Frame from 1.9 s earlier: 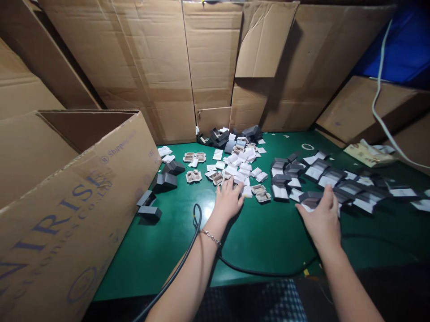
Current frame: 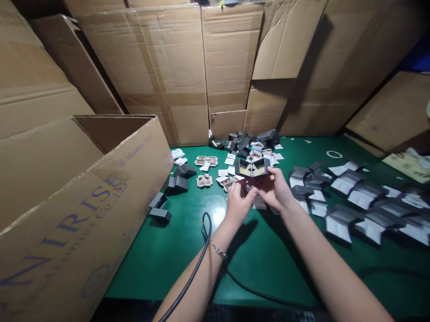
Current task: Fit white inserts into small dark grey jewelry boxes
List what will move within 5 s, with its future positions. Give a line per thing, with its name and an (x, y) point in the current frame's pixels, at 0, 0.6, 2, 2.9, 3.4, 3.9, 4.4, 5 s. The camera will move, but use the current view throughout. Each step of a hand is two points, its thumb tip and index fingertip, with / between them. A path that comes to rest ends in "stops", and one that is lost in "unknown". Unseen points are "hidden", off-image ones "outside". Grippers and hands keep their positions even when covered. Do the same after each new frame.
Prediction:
dark grey hinged jewelry box: (253, 167) (215, 181) (240, 185) (244, 192) stops
small flat white insert: hidden (239, 166) (264, 182) (245, 198) (245, 198) (244, 198) (244, 198) (242, 193)
left hand: (254, 188)/(249, 179) (227, 177)/(214, 177) (220, 173)/(234, 179) (235, 191)/(241, 174) (236, 191)/(241, 175) (236, 191)/(240, 176) (241, 195)/(246, 180) (236, 190)/(241, 185)
right hand: (266, 165)/(252, 169) (237, 168)/(235, 167) (264, 178)/(263, 180) (250, 200)/(240, 197) (250, 201)/(239, 198) (249, 200)/(239, 198) (245, 200)/(241, 200) (247, 197)/(245, 190)

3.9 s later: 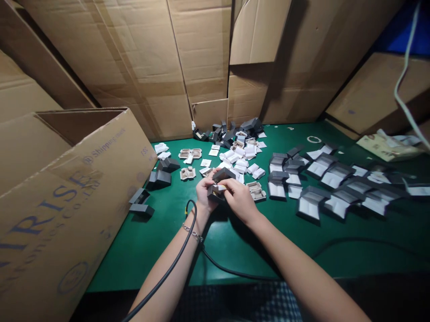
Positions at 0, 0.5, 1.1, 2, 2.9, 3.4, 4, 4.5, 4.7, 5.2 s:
dark grey hinged jewelry box: (221, 182) (222, 184) (221, 182) (225, 183) (230, 180) (231, 184) (231, 182) (230, 184) (231, 182) (212, 174)
small flat white insert: (221, 188) (223, 188) (220, 183) hidden hidden hidden hidden hidden hidden (213, 176)
left hand: (213, 182)/(219, 167) (218, 185)/(223, 171) (214, 180)/(219, 175) (219, 183)/(227, 172) (231, 196)/(235, 179) (233, 194)/(236, 185) (233, 194)/(236, 181) (233, 191)/(235, 182) (233, 191)/(234, 181) (212, 173)/(210, 169)
right hand: (226, 189)/(216, 188) (224, 190)/(220, 190) (223, 186)/(222, 180) (222, 184)/(231, 165) (232, 185)/(229, 170) (227, 185)/(225, 182) (231, 185)/(224, 179) (231, 189)/(222, 182) (231, 187)/(223, 175) (245, 173)/(242, 165)

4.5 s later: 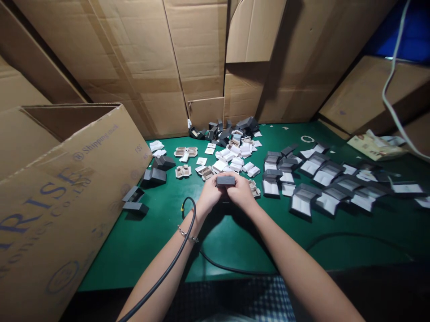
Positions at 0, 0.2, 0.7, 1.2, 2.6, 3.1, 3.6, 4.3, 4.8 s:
dark grey hinged jewelry box: (225, 182) (226, 180) (207, 172) (202, 171) (208, 171) (218, 173) stops
white hinged box insert: (254, 189) (254, 189) hidden hidden (245, 183) (248, 169) (242, 174) (238, 168) (230, 176)
left hand: (228, 189)/(230, 180) (228, 189)/(230, 179) (207, 171)/(206, 167) (198, 169)/(202, 166) (193, 167)/(208, 162) (206, 167)/(216, 160) (208, 167)/(217, 160) (206, 167)/(213, 159) (215, 173)/(211, 165)
right hand: (226, 187)/(218, 180) (226, 185)/(219, 173) (240, 171)/(238, 164) (231, 192)/(236, 189) (246, 188)/(241, 180) (252, 156)/(247, 160) (245, 161)/(241, 158) (233, 170)/(241, 161) (227, 172)/(232, 172)

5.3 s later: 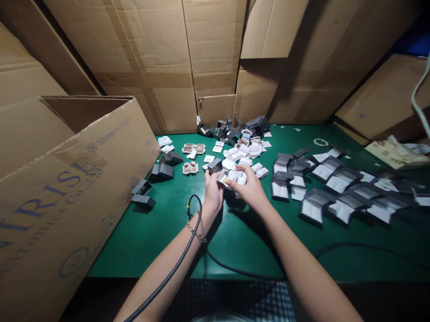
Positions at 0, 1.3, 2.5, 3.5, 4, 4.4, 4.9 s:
dark grey hinged jewelry box: (220, 173) (226, 172) stops
right hand: (227, 181)/(234, 168) (231, 183)/(229, 172) (230, 183)/(228, 174) (232, 182)/(227, 179) (236, 176)/(234, 172) (238, 173)/(234, 171) (239, 173)/(237, 176)

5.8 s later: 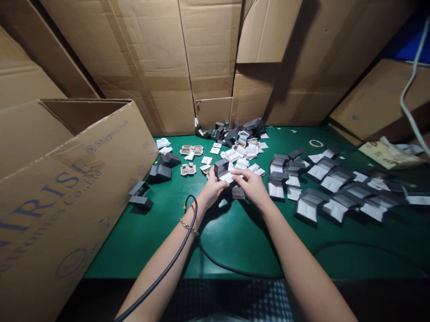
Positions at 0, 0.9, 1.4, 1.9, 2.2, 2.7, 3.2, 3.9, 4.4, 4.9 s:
dark grey hinged jewelry box: (224, 172) (223, 173) (222, 172) (220, 173) (221, 173) (223, 171) (221, 169) (193, 171) (193, 171) (181, 166)
white hinged box insert: (227, 178) (225, 180) (224, 177) (221, 177) (222, 176) hidden hidden (196, 172) (196, 171) (186, 167)
left hand: (229, 185)/(222, 163) (227, 186)/(223, 168) (229, 185)/(221, 164) (222, 174)/(221, 167) (220, 172)/(220, 169) (227, 174)/(223, 162) (224, 171)/(220, 162) (194, 169)/(192, 167) (193, 170)/(189, 168) (184, 162)/(178, 160)
right hand: (233, 176)/(230, 174) (232, 182)/(227, 180) (233, 180)/(227, 180) (231, 185)/(221, 178) (231, 185)/(222, 181) (233, 186)/(221, 177) (231, 186)/(219, 175) (231, 180)/(229, 171) (231, 179)/(228, 170) (219, 170)/(216, 164)

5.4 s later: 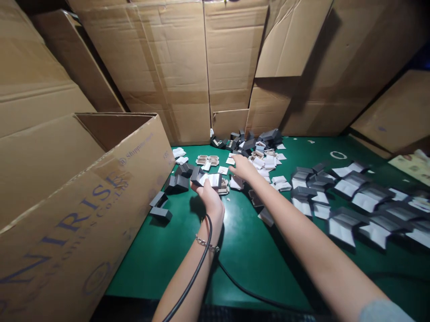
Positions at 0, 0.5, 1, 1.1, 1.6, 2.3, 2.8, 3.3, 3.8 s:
dark grey hinged jewelry box: (206, 179) (207, 179) (208, 179) (209, 180) (207, 180) (212, 180) (212, 180) (209, 179) (187, 177)
white hinged box insert: (210, 180) (211, 181) (212, 181) (213, 181) (211, 181) (216, 182) (215, 181) (212, 181) (190, 176)
bunch of flat white inserts: (230, 160) (223, 164) (221, 166) (221, 167) (225, 164) (224, 170) (226, 164) (262, 263) (254, 226)
left hand: (207, 178)/(193, 175) (207, 179)/(196, 177) (209, 179)/(199, 177) (210, 179)/(199, 177) (208, 178)/(201, 178) (212, 179)/(206, 178) (212, 179)/(205, 177) (210, 179)/(204, 180) (190, 176)/(181, 174)
right hand: (230, 169)/(230, 160) (221, 168)/(226, 162) (221, 170)/(221, 167) (221, 171)/(221, 169) (224, 170)/(224, 168) (227, 178)/(223, 177) (230, 169)/(225, 169) (260, 265)/(258, 251) (251, 227)/(249, 220)

